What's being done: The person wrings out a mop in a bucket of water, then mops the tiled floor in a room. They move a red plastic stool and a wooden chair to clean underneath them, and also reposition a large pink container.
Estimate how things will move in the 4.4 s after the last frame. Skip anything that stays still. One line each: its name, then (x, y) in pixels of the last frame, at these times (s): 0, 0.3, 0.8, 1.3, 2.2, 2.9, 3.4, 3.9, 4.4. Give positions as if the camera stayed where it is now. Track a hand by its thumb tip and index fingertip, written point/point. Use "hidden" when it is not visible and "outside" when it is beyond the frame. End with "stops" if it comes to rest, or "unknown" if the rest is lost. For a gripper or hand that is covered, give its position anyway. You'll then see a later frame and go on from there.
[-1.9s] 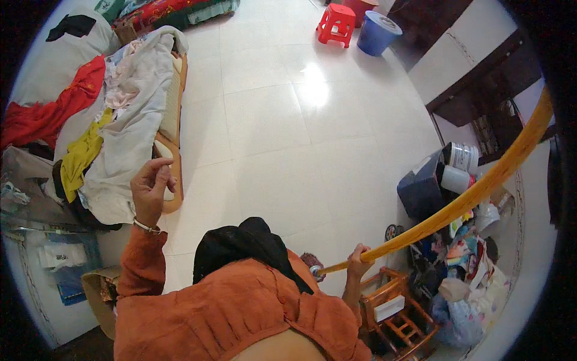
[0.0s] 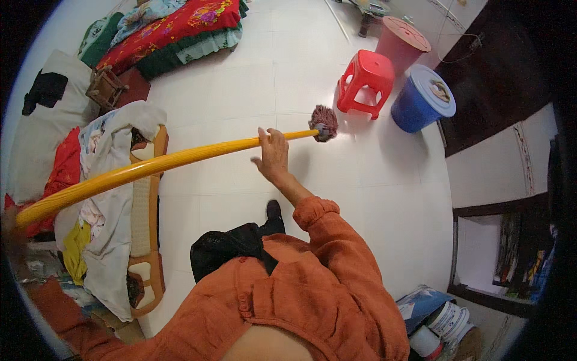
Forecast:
string mop with yellow handle: (230, 146) (216, 123) (224, 103) (238, 107) (244, 62) (280, 29) (287, 36) (289, 42) (289, 59)
red plastic stool: (366, 83) (366, 83) (366, 83) (366, 83) (366, 83) (366, 83) (367, 80) (368, 67) (350, 67)
right hand: (256, 156)/(262, 137) (269, 186)/(273, 175) (305, 172)/(307, 172) (364, 167)/(364, 168) (363, 120)/(363, 126) (376, 89)/(374, 101) (368, 97)/(376, 89) (376, 62)/(373, 70) (355, 55)/(367, 60)

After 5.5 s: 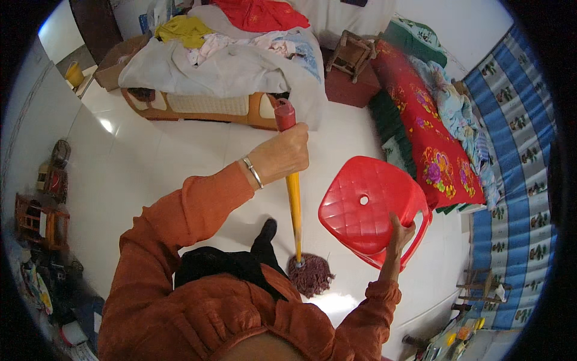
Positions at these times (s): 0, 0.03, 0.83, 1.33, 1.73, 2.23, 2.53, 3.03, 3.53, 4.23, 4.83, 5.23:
string mop with yellow handle: (295, 208) (296, 204) (314, 152) (308, 131) (304, 123) (308, 129) (308, 130) (309, 131) (300, 136) (301, 140) (306, 128) (328, 133)
red plastic stool: (374, 209) (373, 203) (368, 57) (340, 8) (328, 4) (328, 11) (324, 15) (317, 15) (314, 12) (315, 11) (316, 18) (316, 18)
left hand: (288, 152)/(285, 154) (290, 147)/(286, 150) (320, 118)/(316, 118) (311, 109)/(310, 111) (303, 116)/(301, 115) (308, 124)/(307, 125) (306, 130)/(304, 130) (312, 128)/(310, 128) (308, 132)/(306, 133) (305, 134)/(302, 135) (288, 98)/(294, 100) (319, 92)/(330, 95)
right hand: (394, 213)/(406, 215) (393, 205)/(406, 207) (357, 55)/(386, 44) (323, 11)/outside (298, 7)/outside (290, 5)/outside (281, 12)/(292, 2) (275, 19)/(283, 9) (285, 23)/(280, 11) (280, 17)/(280, 6) (320, 130)/(321, 134) (288, 175)/(307, 185)

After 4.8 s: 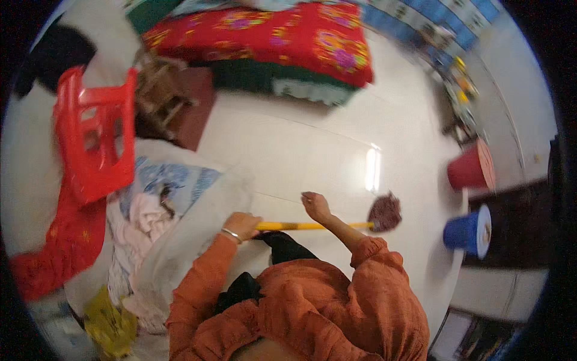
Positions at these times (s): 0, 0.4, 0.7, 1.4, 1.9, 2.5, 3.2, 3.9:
string mop with yellow handle: (311, 226) (365, 229) (375, 236) (397, 242) (406, 201) (434, 176) (450, 147) (452, 118)
left hand: (257, 233)/(257, 223) (306, 222)/(315, 208) (355, 250)/(367, 238) (415, 291)/(425, 272) (430, 222)/(438, 208) (442, 191)/(444, 186) (466, 162)/(468, 160) (469, 123)/(470, 123)
right hand: (302, 198)/(303, 195) (339, 244)/(356, 230) (354, 232)/(364, 225) (360, 232)/(368, 221) (375, 196)/(380, 192) (414, 174)/(423, 171) (432, 144)/(435, 142) (434, 118)/(436, 118)

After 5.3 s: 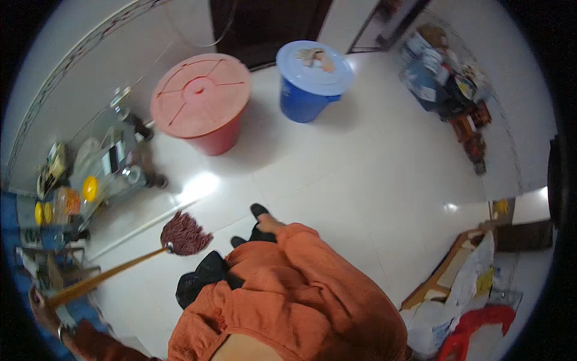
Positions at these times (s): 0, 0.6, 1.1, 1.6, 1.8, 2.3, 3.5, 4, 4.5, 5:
string mop with yellow handle: (110, 273) (111, 270) (123, 289) (128, 293) (122, 296) (118, 295) (119, 265) (119, 290) (122, 288) (141, 292)
left hand: (35, 290)/(33, 285) (40, 287)/(38, 280) (69, 339)/(67, 332) (78, 348)/(76, 342) (72, 347)/(69, 341) (61, 339)/(59, 333) (57, 291)/(55, 288) (90, 319)/(91, 321) (92, 320)/(94, 322) (124, 338)/(128, 335)
right hand: (259, 225)/(259, 220) (309, 208)/(311, 205) (291, 184)/(289, 179) (290, 181)/(288, 176) (289, 181)/(287, 177) (296, 192)/(297, 187) (297, 203)/(298, 199) (290, 180)/(290, 179) (251, 147)/(251, 148) (250, 151)/(252, 151)

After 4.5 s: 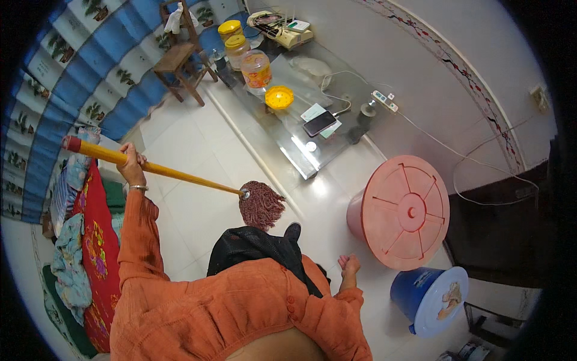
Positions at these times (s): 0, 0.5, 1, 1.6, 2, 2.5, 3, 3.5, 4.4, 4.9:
string mop with yellow handle: (180, 176) (183, 194) (169, 250) (156, 302) (152, 300) (153, 288) stops
large pink lidded container: (399, 212) (399, 212) (399, 212) (399, 212) (399, 212) (399, 212) (399, 212) (399, 212) (398, 225) (369, 251)
left hand: (132, 144)/(132, 144) (130, 180)/(134, 184) (95, 275)/(103, 281) (96, 331)/(101, 334) (106, 318)/(114, 318) (117, 303)/(119, 303) (157, 247)/(158, 243) (240, 210)/(242, 204) (289, 203)/(292, 195) (278, 199)/(279, 204)
right hand: (352, 255)/(350, 254) (347, 253)/(348, 253) (356, 232)/(356, 231) (336, 239)/(337, 237) (318, 247)/(320, 243) (327, 261)/(331, 255) (331, 263)/(332, 261) (385, 255)/(376, 258) (432, 238)/(441, 229) (464, 244)/(457, 238)

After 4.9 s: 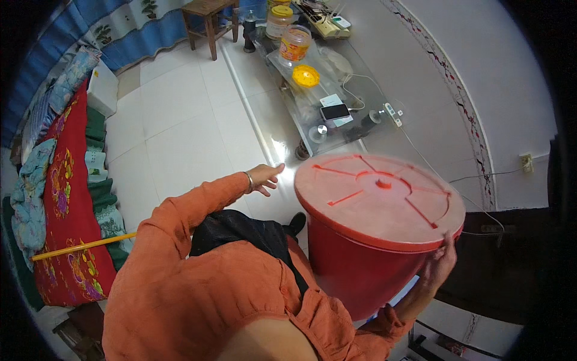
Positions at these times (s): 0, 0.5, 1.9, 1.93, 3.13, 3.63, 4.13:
large pink lidded container: (374, 226) (303, 103) (162, 6) (163, 6) (135, 75) (127, 115) (129, 149)
left hand: (284, 165)/(276, 173) (160, 101)/(178, 98) (89, 17)/(91, 18) (89, 18)/(92, 19) (86, 90)/(87, 90) (98, 144)/(94, 146) (97, 185)/(99, 186)
right hand: (448, 238)/(442, 232) (484, 82)/(461, 59) outside outside (183, 45)/(186, 52) (252, 47)/(251, 51) (269, 44)/(271, 40)

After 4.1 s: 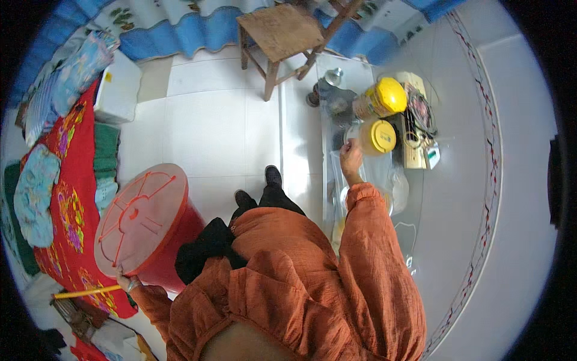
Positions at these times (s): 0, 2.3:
large pink lidded container: (150, 227) (456, 89)

